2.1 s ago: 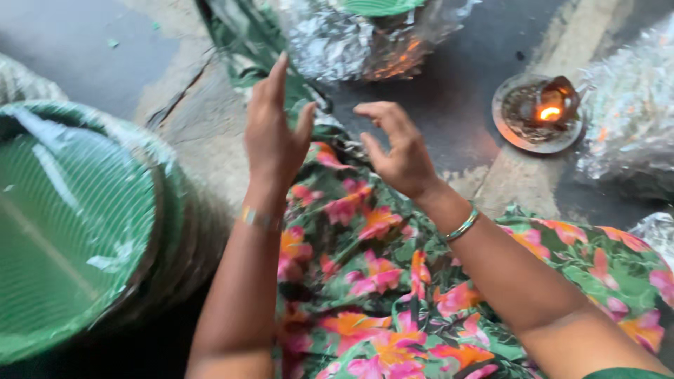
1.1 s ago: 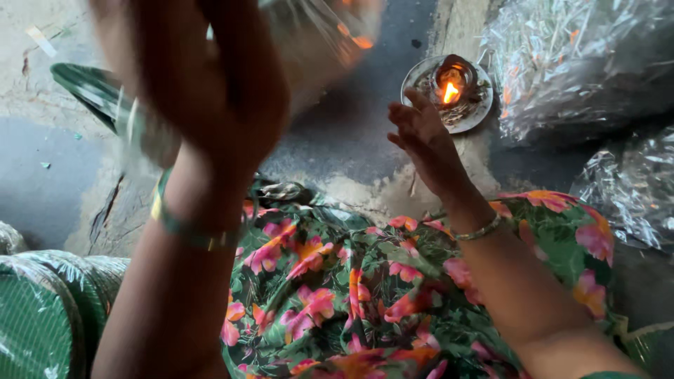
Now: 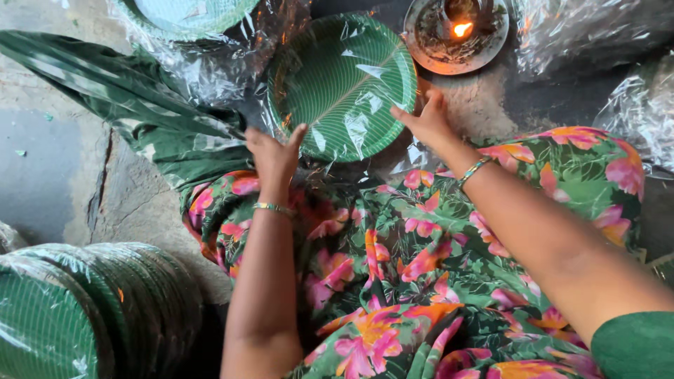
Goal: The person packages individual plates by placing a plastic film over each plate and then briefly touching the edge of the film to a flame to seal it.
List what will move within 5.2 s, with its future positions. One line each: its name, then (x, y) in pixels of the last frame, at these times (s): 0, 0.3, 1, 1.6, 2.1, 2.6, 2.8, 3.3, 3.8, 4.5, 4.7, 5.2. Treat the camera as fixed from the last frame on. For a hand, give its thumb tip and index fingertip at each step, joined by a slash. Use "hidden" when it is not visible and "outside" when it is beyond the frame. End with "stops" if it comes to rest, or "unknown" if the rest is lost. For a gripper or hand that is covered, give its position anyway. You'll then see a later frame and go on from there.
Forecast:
green leaf-pattern plate pack in clear film: (342, 87) (335, 91) (446, 199) (390, 126) (395, 116) (391, 118) (403, 133) (409, 138) (406, 114) (371, 119) (390, 133) (357, 86)
left hand: (300, 128)/(264, 128) (300, 152)/(303, 151) (194, 94)/(186, 97) (311, 63)/(301, 63) (361, 30)/(353, 34) (328, 41)/(328, 39) (330, 69)/(332, 69) (272, 83)/(285, 85) (348, 148)/(327, 133) (290, 129)/(281, 131) (307, 148)/(281, 118) (317, 157)/(286, 117)
right hand: (395, 111)/(423, 95) (398, 127)/(400, 130) (407, 69)/(405, 63) (433, 71)/(449, 68) (454, 62)/(463, 59) (436, 87)/(438, 69) (410, 96)/(402, 98) (337, 106)/(327, 97) (471, 49)/(466, 50) (443, 77)/(442, 78) (444, 116)/(447, 100) (415, 112)/(414, 107)

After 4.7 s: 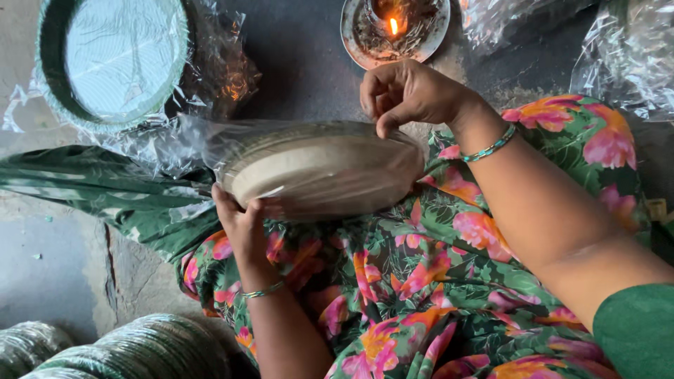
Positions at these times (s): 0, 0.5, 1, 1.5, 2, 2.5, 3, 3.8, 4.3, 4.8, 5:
green leaf-pattern plate pack in clear film: (321, 171) (298, 111) (302, 116) (216, 43) (321, 136) (352, 120) (311, 161) (337, 148) (336, 119) (266, 192) (148, 272)
left hand: (257, 198)/(228, 171) (283, 191)/(236, 166) (275, 206)/(266, 201) (156, 160)/(151, 148) (223, 136)/(221, 130) (268, 99)/(267, 104) (212, 130)/(213, 130) (241, 95)/(233, 89) (276, 154)/(266, 155) (235, 252)/(151, 250) outside
right hand: (377, 131)/(376, 114) (369, 114)/(368, 108) (405, 117)/(405, 118) (376, 69)/(362, 68) (368, 57)/(370, 56) (403, 42)/(417, 35) (364, 126)/(359, 103) (350, 78)/(355, 71) (387, 37)/(386, 37) (309, 206)/(284, 168) (194, 284)/(167, 289)

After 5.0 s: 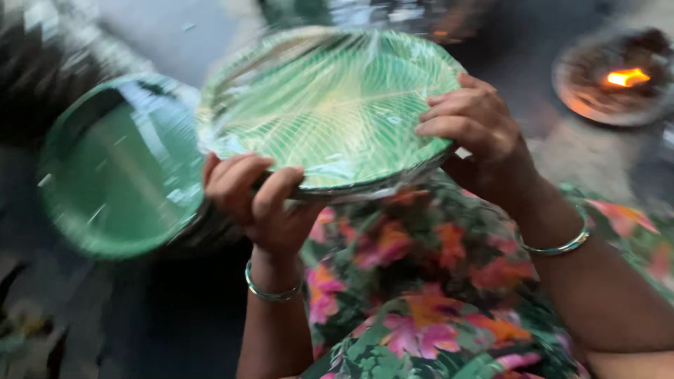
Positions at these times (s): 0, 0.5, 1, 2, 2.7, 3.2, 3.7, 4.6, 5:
green leaf-pattern plate pack in clear film: (332, 111) (126, 185) (114, 159) stops
green leaf-pattern plate pack in clear film: outside outside hidden hidden (493, 99) (475, 113) (507, 131) (510, 144) (516, 145)
left hand: (338, 181)/(288, 165) (69, 307)/(49, 292) (324, 95)/(287, 57) unknown
right hand: (420, 145)/(424, 129) (211, 202)/(177, 210) (385, 108)/(378, 96) (536, 86)/(550, 55) (572, 167)/(571, 172) (495, 180)/(497, 184) (592, 184)/(588, 172) (595, 113)/(606, 118) (596, 121)/(601, 116)

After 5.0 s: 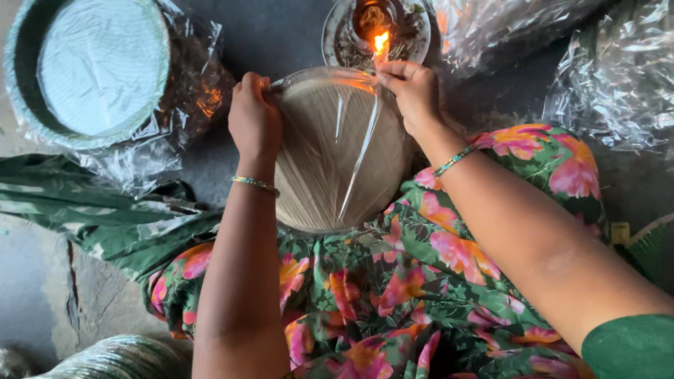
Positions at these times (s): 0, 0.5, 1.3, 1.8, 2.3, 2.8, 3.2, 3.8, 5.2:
green leaf-pattern plate pack in clear film: (337, 149) (340, 148) (338, 206) (338, 159) (333, 159) (296, 192) (278, 162) (287, 132) (339, 143)
left hand: (264, 84)/(261, 88) (266, 84)/(262, 88) (195, 190)/(209, 184) (273, 197)/(264, 197) (280, 198)/(258, 188) (233, 215)/(206, 195) (274, 230)/(251, 214) (253, 216)/(246, 211) (251, 129)/(250, 133)
right hand: (378, 76)/(379, 69) (379, 65)/(393, 61) (224, 221)/(219, 191) (371, 65)/(373, 66) (381, 71)/(382, 74) (366, 146)/(366, 135) (356, 101)/(349, 98) (371, 170)/(379, 169) (381, 65)/(380, 60)

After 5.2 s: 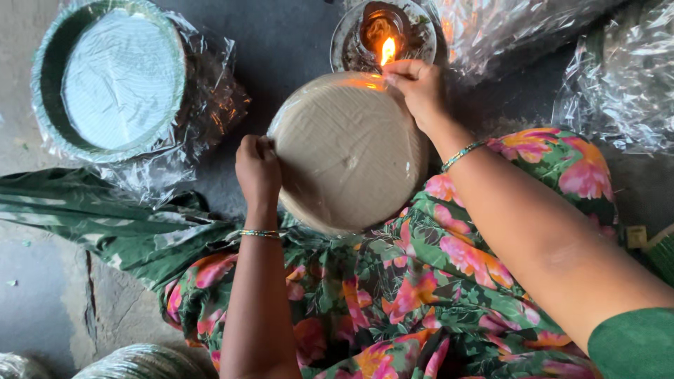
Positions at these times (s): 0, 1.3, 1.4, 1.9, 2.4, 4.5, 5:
green leaf-pattern plate pack in clear film: (348, 153) (346, 191) (344, 170) (318, 154) (186, 302) outside outside
green leaf-pattern plate pack in clear film: (110, 80) (110, 80) (110, 80) (110, 80) hidden (22, 213) (232, 250)
left hand: (262, 140)/(261, 144) (253, 136)/(251, 133) (248, 157)/(249, 158) (259, 186)/(247, 183) (202, 331)/(144, 340) outside outside
right hand: (388, 76)/(387, 71) (339, 117)/(343, 110) (356, 85)/(359, 84) (377, 78)/(379, 80) (287, 265)/(261, 246) (260, 172)/(250, 134) (342, 145)/(347, 137)

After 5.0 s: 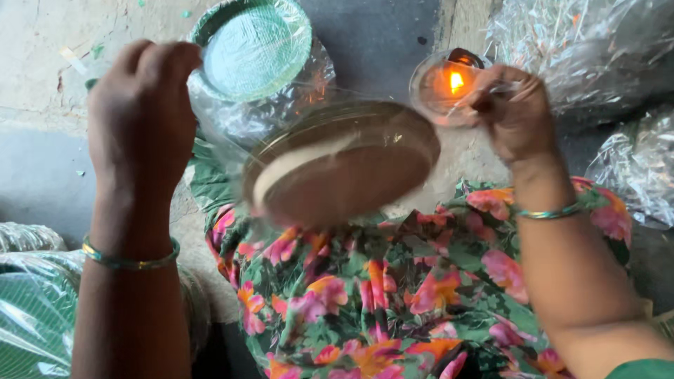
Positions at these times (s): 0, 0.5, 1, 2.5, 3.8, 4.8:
green leaf-pattern plate pack in clear film: (339, 163) (369, 115) (371, 115) (402, 138) (424, 168) (404, 140)
left hand: (183, 77)/(193, 69) (311, 197)/(303, 201) (331, 171)/(324, 178) (341, 74)/(340, 73) (367, 108)/(363, 115) (352, 153)/(334, 145)
right hand: (471, 107)/(474, 105) (449, 175)/(453, 164) (409, 162)/(408, 163) (447, 94)/(457, 92) (393, 129)/(390, 116) (467, 89)/(464, 92)

